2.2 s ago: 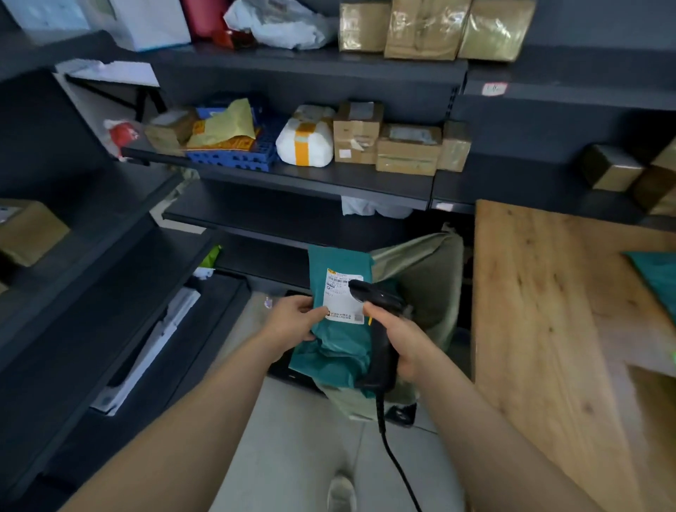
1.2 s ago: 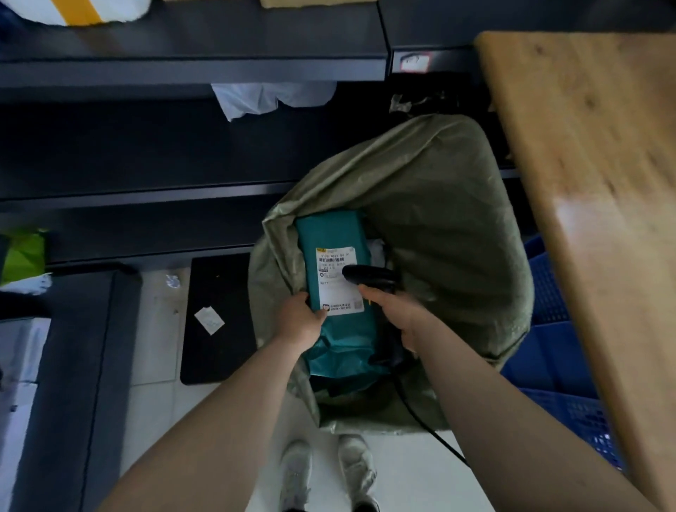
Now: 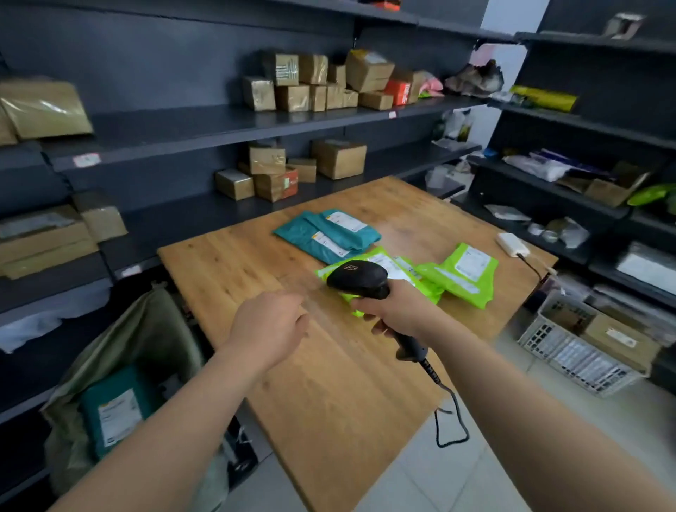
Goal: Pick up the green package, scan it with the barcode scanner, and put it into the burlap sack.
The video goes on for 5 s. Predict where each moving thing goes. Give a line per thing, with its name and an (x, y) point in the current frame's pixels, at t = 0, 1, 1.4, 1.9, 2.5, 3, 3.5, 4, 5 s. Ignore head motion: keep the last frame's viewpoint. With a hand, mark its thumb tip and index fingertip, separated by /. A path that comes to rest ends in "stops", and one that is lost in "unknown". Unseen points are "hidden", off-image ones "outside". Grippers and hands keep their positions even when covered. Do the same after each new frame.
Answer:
black barcode scanner: (375, 292) (401, 198) (370, 213) (375, 211) (404, 190) (411, 200) (415, 202) (388, 228) (89, 433)
teal mailer package: (349, 227) (349, 227) (349, 227) (357, 226) (347, 212) (330, 233) (325, 239) (328, 253) (29, 471)
left hand: (308, 307)/(301, 299) (355, 218)/(347, 219) (347, 238)/(338, 239) (355, 223)/(354, 224) (359, 223)/(337, 213) (342, 244)/(317, 233) (337, 249)/(312, 239) (335, 262)/(322, 253) outside/(6, 489)
right hand: (351, 304)/(359, 303) (388, 197)/(391, 200) (364, 215)/(366, 217) (367, 214)/(368, 214) (391, 191)/(397, 197) (396, 204)/(408, 210) (400, 207)/(416, 216) (371, 220)/(370, 231) (37, 443)/(42, 454)

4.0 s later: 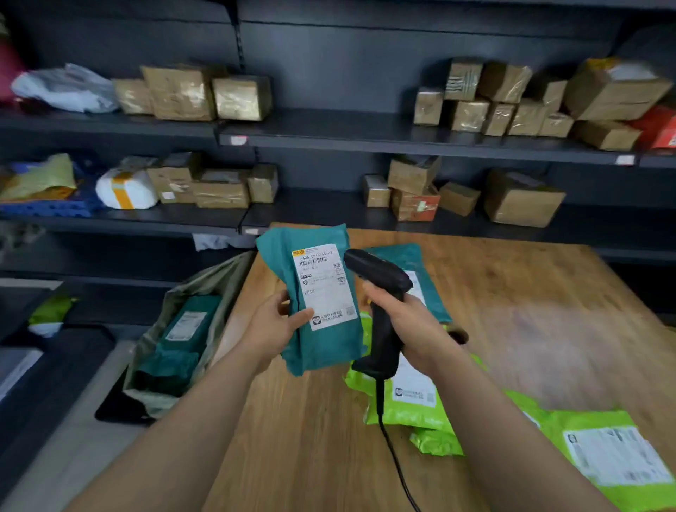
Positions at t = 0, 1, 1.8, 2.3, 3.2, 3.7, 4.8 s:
black barcode scanner: (386, 306) (81, 319) (192, 322) (191, 327) (199, 334) (373, 373) (441, 294)
teal mailer package: (317, 296) (69, 319) (186, 333) stops
teal mailer package: (414, 277) (414, 277) (414, 277) (414, 277) (414, 277) (414, 277) (396, 286)
olive green woven sack: (190, 327) (190, 327) (221, 327) (206, 320) (189, 320) stops
left hand: (313, 309)/(306, 292) (45, 323)/(56, 321) (152, 337)/(147, 342) (132, 328)/(125, 332) (157, 301)/(153, 308) (289, 340)/(285, 341) (396, 294)/(392, 288)
right hand: (362, 285)/(359, 297) (56, 305)/(62, 314) (179, 317)/(183, 325) (177, 330)/(182, 334) (184, 336)/(190, 340) (346, 375)/(360, 385) (427, 283)/(430, 290)

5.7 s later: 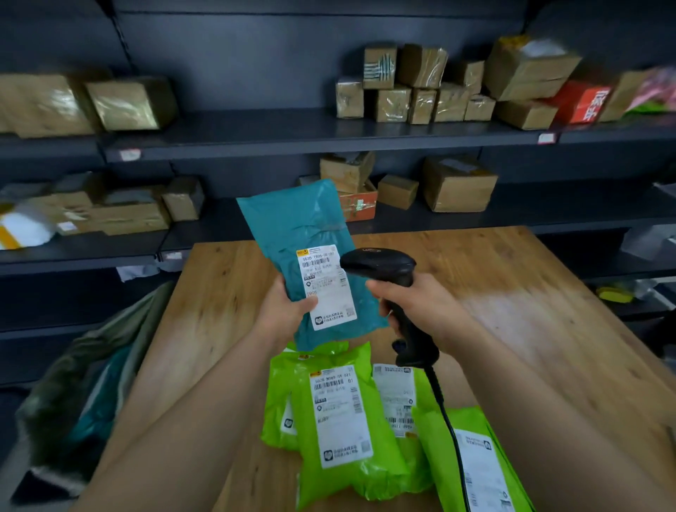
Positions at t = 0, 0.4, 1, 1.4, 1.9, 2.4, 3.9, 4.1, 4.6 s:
black barcode scanner: (397, 290) (405, 320) (354, 332) (139, 387) outside (55, 360) (48, 368) (51, 395) outside
teal mailer package: (309, 264) (303, 285) (265, 310) (60, 396) outside (21, 381) (102, 394) stops
left hand: (317, 300)/(307, 273) (310, 324)/(296, 295) (265, 338)/(255, 306) (56, 411)/(61, 373) outside outside (10, 358)/(27, 352) (18, 359)/(35, 356) (166, 466)/(180, 446)
right hand: (367, 283)/(376, 298) (370, 313)/(387, 335) (321, 304)/(323, 323) (92, 370)/(103, 380) outside (24, 363)/(47, 366) (31, 373)/(33, 383) (31, 404)/(39, 408) outside

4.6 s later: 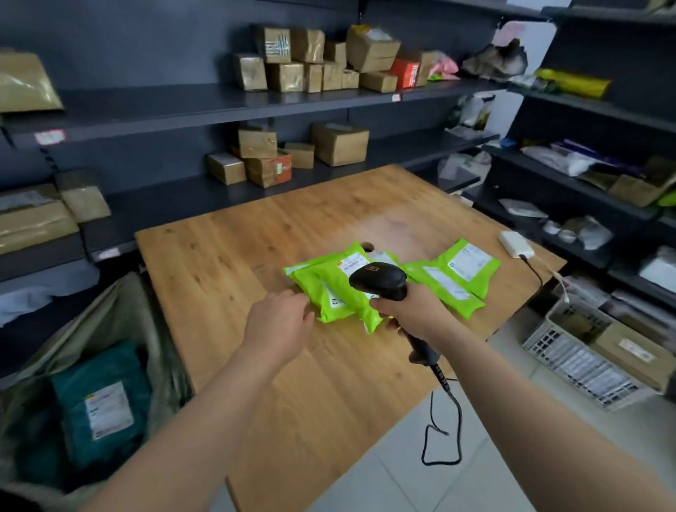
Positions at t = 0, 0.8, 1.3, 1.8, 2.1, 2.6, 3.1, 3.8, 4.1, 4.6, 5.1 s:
black barcode scanner: (392, 292) (390, 259) (421, 227) (449, 217) (453, 215) (449, 214) (328, 271) (45, 404) (59, 373) (107, 388) (98, 407)
lime green mailer package: (354, 277) (362, 282) (356, 256) (348, 249) (346, 251) (342, 250) (268, 294) outside (15, 402) (79, 419) (79, 419)
olive green woven sack: (95, 391) (95, 391) (95, 391) (95, 391) (95, 391) (95, 391) (95, 391) (95, 391) (95, 391) (135, 376) (129, 376)
left hand: (312, 308)/(306, 304) (364, 282)/(346, 283) (372, 274)/(339, 256) (368, 264)/(328, 247) (368, 265)/(324, 249) (361, 264)/(324, 255) (273, 304)/(250, 305) outside outside (16, 454)/(9, 462) outside
right hand: (372, 302)/(379, 303) (377, 265)/(381, 264) (407, 233)/(408, 236) (437, 221)/(439, 236) (436, 222)/(450, 228) (431, 213)/(432, 219) (309, 259)/(299, 273) outside (22, 383)/(35, 388) (82, 403)/(98, 403) (76, 423)/(90, 424)

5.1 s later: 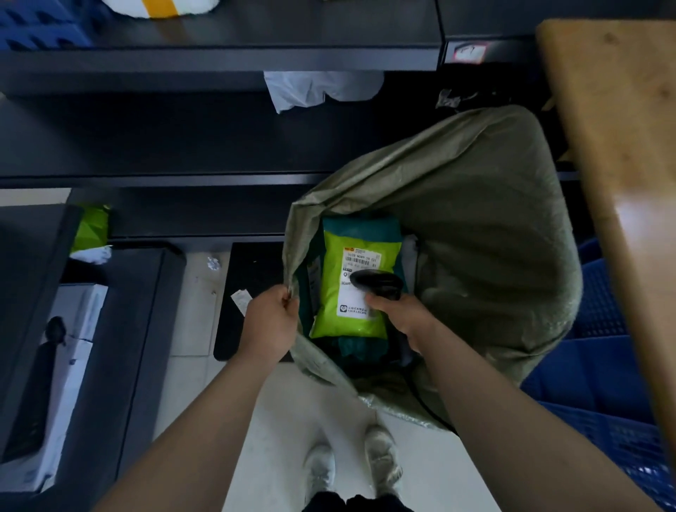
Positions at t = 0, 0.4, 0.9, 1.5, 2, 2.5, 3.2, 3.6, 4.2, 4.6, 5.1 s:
black barcode scanner: (386, 289) (509, 328) hidden hidden outside hidden hidden hidden hidden hidden hidden
olive green woven sack: (428, 269) (406, 297) stops
left hand: (292, 297)/(287, 314) (347, 310)/(341, 302) unknown
right hand: (363, 298)/(369, 302) (466, 322)/(469, 324) unknown

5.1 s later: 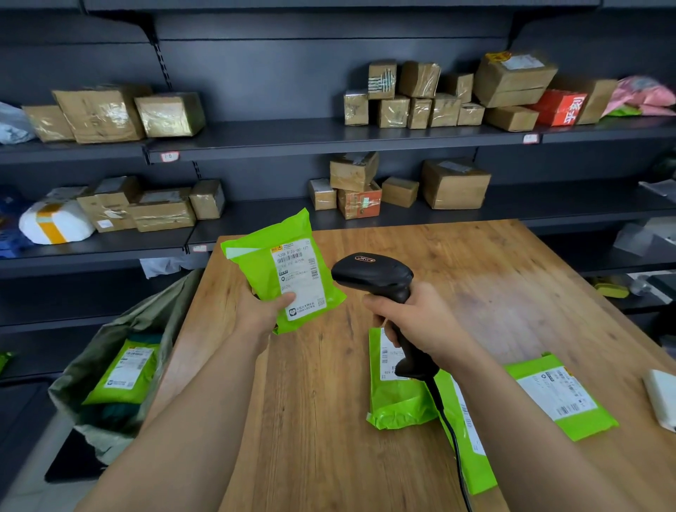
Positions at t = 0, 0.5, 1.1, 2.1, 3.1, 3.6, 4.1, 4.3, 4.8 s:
black barcode scanner: (391, 298) (379, 297) (372, 296) (371, 319) (377, 326) (268, 337) outside outside (106, 344)
lime green mailer package: (288, 271) (280, 269) (282, 270) (300, 298) (315, 320) (205, 349) outside outside (81, 349)
olive green woven sack: (125, 361) (125, 361) (125, 361) (125, 361) (125, 361) (125, 361) (125, 361) (125, 361) (125, 341)
left hand: (296, 298)/(275, 279) (288, 294)/(267, 277) (287, 292)/(270, 271) (289, 307)/(282, 300) (291, 314)/(302, 313) (174, 348)/(188, 347) outside outside (43, 366)/(36, 372)
right hand: (368, 298)/(379, 318) (353, 299)/(365, 319) (351, 303)/(362, 321) (352, 327)/(364, 341) (350, 330)/(352, 333) (238, 325)/(241, 331) outside outside (87, 345)/(98, 346)

